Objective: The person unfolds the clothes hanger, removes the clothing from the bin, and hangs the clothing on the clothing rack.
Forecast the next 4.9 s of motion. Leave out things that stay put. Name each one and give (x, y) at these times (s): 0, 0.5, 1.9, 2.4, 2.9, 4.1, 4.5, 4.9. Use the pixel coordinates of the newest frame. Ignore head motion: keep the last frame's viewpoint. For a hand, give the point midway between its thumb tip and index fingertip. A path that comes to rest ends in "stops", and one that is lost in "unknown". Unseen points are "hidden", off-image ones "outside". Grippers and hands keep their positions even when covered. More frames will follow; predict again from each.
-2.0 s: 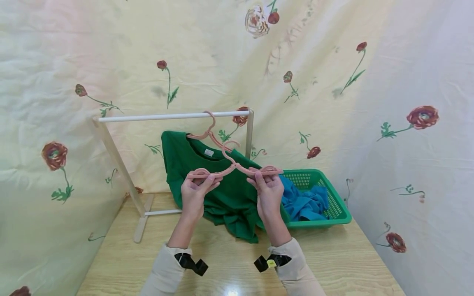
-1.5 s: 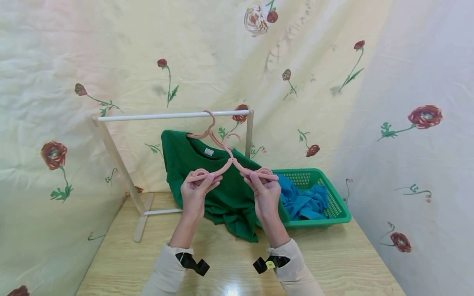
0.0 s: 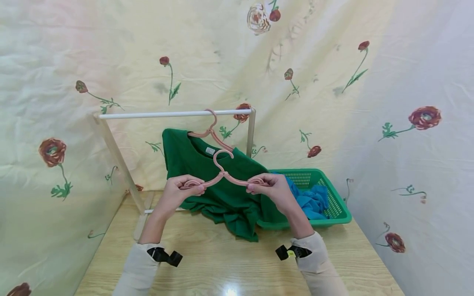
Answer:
pink folding clothes hanger: (224, 173) (225, 175) (225, 172) (222, 169) (222, 164) (219, 155) (221, 157) (224, 158)
left hand: (210, 185) (212, 186) (212, 184) (209, 181) (210, 178) (206, 169) (208, 171) (210, 173)
right hand: (256, 183) (259, 181) (270, 170) (281, 169) (285, 169) (280, 166) (281, 167) (285, 167)

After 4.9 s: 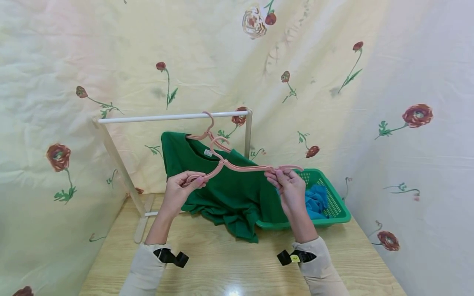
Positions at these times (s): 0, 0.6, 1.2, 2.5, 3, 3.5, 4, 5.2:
pink folding clothes hanger: (224, 162) (226, 167) (228, 164) (229, 155) (230, 155) (237, 158) (235, 158) (235, 153)
left hand: (210, 177) (215, 183) (207, 174) (191, 170) (191, 169) (189, 165) (187, 168) (193, 171)
right hand: (286, 169) (290, 168) (291, 168) (294, 162) (295, 164) (299, 167) (295, 167) (292, 168)

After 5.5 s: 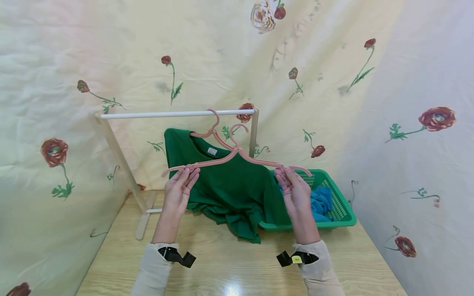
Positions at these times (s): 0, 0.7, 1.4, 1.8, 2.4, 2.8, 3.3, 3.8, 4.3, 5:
pink folding clothes hanger: (238, 149) (240, 148) (243, 145) (243, 142) (242, 142) (237, 147) (227, 160) (223, 165) (219, 168) (206, 168)
left hand: (196, 167) (197, 167) (197, 162) (198, 163) (214, 171) (220, 163) (232, 156) (236, 165) (231, 168) (220, 168)
right hand: (294, 167) (296, 167) (299, 165) (302, 163) (303, 160) (299, 163) (290, 169) (286, 171) stops

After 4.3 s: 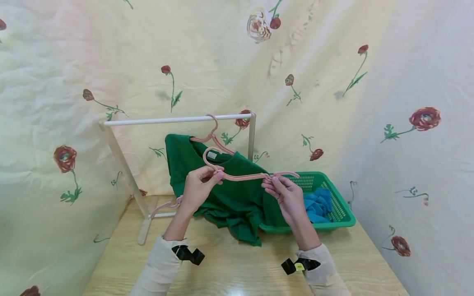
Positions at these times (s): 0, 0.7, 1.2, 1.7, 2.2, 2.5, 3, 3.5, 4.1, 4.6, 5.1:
pink folding clothes hanger: (218, 173) (206, 174) (190, 181) (181, 189) (178, 190) (179, 190) (189, 191) (199, 191) stops
blue shirt: (316, 205) (316, 205) (316, 205) (316, 205) (316, 205) (316, 205) (301, 205) (302, 204) (300, 203) (300, 204) (304, 196)
left hand: (230, 173) (220, 173) (203, 182) (193, 190) (190, 190) (191, 191) (200, 192) (209, 193) stops
right hand: (280, 177) (282, 174) (302, 173) (310, 195) (315, 214) (317, 217) (329, 219) (326, 209) (323, 220) (326, 211) (321, 177)

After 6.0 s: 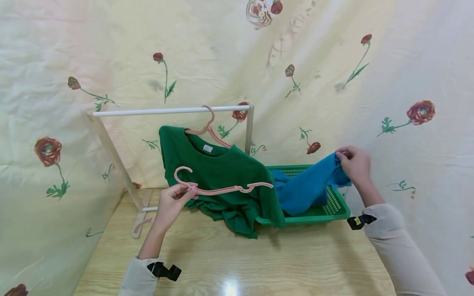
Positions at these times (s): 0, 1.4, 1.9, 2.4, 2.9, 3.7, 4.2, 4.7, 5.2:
blue shirt: (307, 186) (294, 201) (293, 199) (300, 187) (300, 180) (298, 205) (296, 204) (297, 183) (301, 206)
right hand: (345, 152) (292, 181) (294, 179) (315, 158) (325, 147) (321, 195) (295, 188) (314, 144) (318, 187)

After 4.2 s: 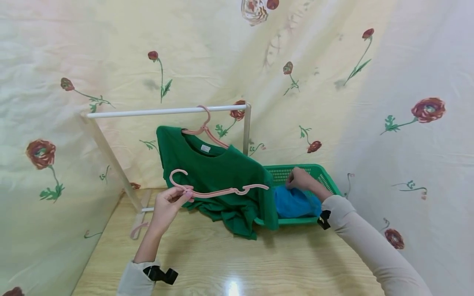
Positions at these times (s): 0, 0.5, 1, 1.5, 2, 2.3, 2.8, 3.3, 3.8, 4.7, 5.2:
pink folding clothes hanger: (187, 191) (188, 191) (189, 194) (189, 195) (189, 194) (191, 194) (194, 193) (198, 188) (195, 183) (205, 187) (204, 184)
blue shirt: (295, 202) (297, 181) (301, 204) (299, 208) (297, 208) (295, 209) (300, 205) (307, 184) (312, 199) (302, 211) (305, 205)
left hand: (199, 192) (200, 192) (200, 195) (201, 196) (201, 196) (203, 196) (206, 194) (210, 189) (208, 184) (217, 188) (218, 185)
right hand: (295, 186) (313, 141) (318, 185) (315, 203) (310, 206) (312, 208) (322, 185) (341, 132) (323, 138) (307, 169) (315, 153)

